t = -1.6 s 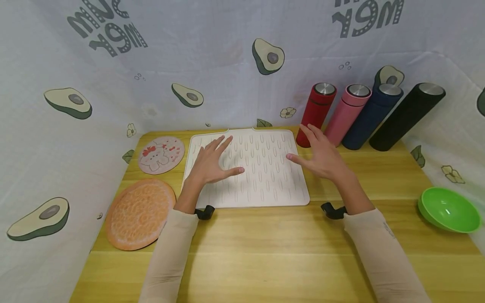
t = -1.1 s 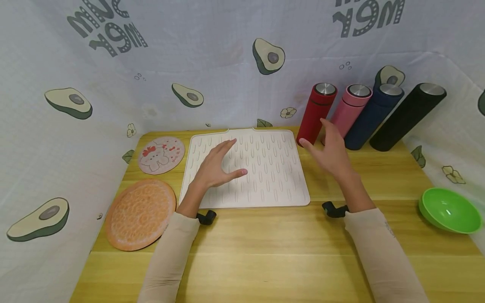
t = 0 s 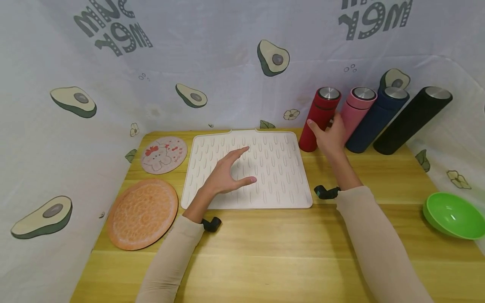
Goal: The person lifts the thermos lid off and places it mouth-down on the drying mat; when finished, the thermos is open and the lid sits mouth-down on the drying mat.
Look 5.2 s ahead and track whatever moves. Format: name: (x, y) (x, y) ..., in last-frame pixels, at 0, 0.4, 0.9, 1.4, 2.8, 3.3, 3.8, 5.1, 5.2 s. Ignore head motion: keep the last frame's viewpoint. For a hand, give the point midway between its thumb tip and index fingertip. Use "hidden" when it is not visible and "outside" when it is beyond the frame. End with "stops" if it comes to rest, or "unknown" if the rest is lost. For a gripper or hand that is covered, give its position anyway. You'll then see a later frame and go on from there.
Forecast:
red thermos body: (317, 123) (316, 131) (310, 147) (295, 160) (290, 173) stops
red thermos lid: (327, 97) (323, 102) (306, 115) (278, 135) (257, 163) (255, 161) stops
left hand: (262, 163) (264, 162) (266, 156) (268, 151) (270, 163) (268, 160) (263, 159) (261, 162) (260, 162)
right hand: (330, 113) (328, 119) (318, 133) (299, 151) (284, 174) stops

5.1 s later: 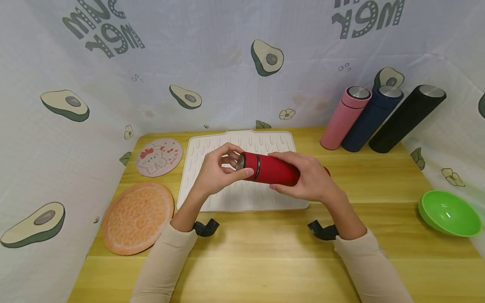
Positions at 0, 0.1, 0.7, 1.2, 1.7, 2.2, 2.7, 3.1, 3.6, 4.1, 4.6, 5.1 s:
red thermos body: (287, 172) (287, 172) (289, 173) (289, 174) (288, 174) (292, 172) (291, 172) (293, 172) (291, 164) (313, 144) (318, 128) (314, 126)
red thermos lid: (248, 165) (247, 165) (250, 168) (249, 167) (249, 168) (252, 167) (252, 166) (249, 166) (244, 158) (223, 148) (202, 153) (195, 164)
left hand: (256, 163) (255, 163) (262, 170) (260, 167) (259, 159) (262, 170) (262, 166) (259, 162) (253, 156) (231, 146) (213, 151) (205, 162)
right hand: (279, 173) (279, 173) (281, 173) (280, 174) (280, 174) (284, 172) (283, 173) (283, 172) (291, 163) (317, 138) (328, 118) (329, 114)

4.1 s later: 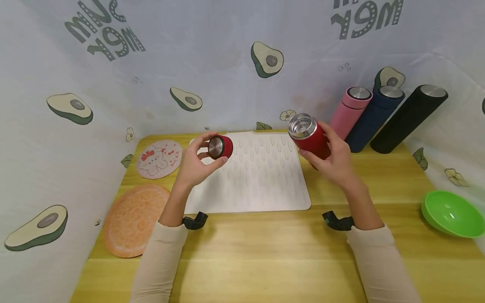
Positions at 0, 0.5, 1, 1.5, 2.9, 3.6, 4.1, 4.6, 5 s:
red thermos body: (311, 142) (318, 117) (305, 123) (304, 126) (310, 118) stops
red thermos lid: (221, 147) (201, 151) (193, 164) (192, 168) (196, 165) (192, 166) stops
pink thermos body: (344, 120) (344, 120) (344, 120) (344, 120) (344, 120) (340, 125) (338, 130) (324, 142) (310, 148)
pink thermos lid: (358, 97) (358, 97) (358, 97) (358, 97) (358, 97) (355, 99) (354, 105) (328, 108) (303, 115)
left hand: (230, 146) (212, 151) (205, 163) (204, 166) (218, 160) (231, 162) (241, 163) (250, 160) (260, 158)
right hand: (317, 137) (328, 117) (329, 113) (329, 115) (363, 119) (358, 119) (356, 120) (339, 127) (320, 136)

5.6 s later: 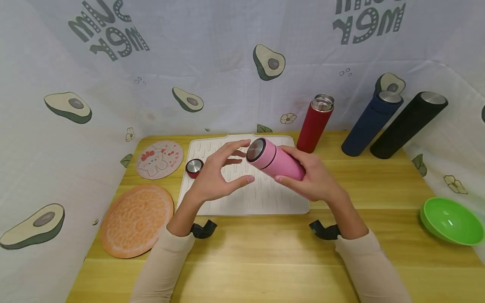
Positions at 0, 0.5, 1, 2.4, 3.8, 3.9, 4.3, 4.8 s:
pink thermos body: (288, 167) (284, 176) (284, 178) (285, 175) stops
pink thermos lid: (261, 152) (251, 170) (249, 171) (249, 171) (249, 169) stops
left hand: (261, 160) (264, 170) (262, 173) (262, 173) (261, 173) (261, 174) (259, 170) (258, 162)
right hand: (287, 165) (278, 176) (279, 179) (282, 176) stops

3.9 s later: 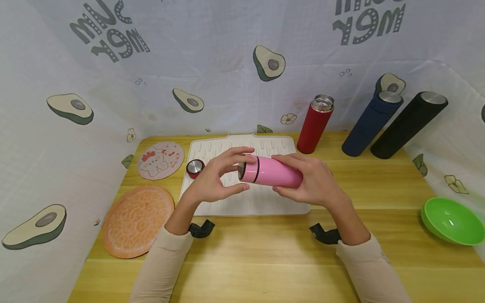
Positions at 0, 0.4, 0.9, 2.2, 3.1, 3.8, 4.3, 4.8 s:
pink thermos body: (286, 174) (284, 174) (285, 172) (285, 170) (287, 169) (286, 165) (317, 141) (344, 131)
pink thermos lid: (249, 169) (246, 169) (247, 167) (248, 164) (249, 164) (241, 156) (231, 152) (221, 158)
left hand: (261, 175) (259, 171) (258, 163) (258, 162) (260, 163) (250, 154) (242, 150) (231, 156)
right hand: (283, 176) (281, 176) (282, 175) (283, 173) (285, 172) (289, 167) (324, 140) (358, 125)

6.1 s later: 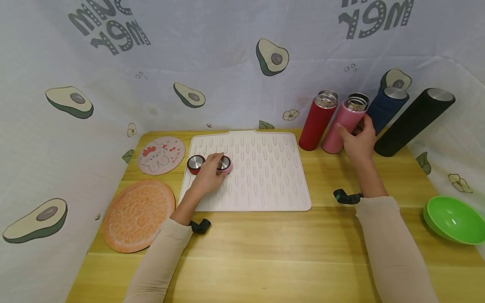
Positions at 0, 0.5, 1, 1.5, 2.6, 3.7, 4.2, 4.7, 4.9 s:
dark blue thermos: (384, 109) (384, 109) (384, 109) (384, 109) (380, 130) (285, 156) (275, 169) stops
left hand: (233, 163) (235, 162) (235, 161) (248, 162) (262, 168) (263, 159) (266, 167) (265, 172) (262, 167)
right hand: (361, 115) (365, 118) (373, 123) (391, 124) (394, 125) (296, 159) (282, 174) stops

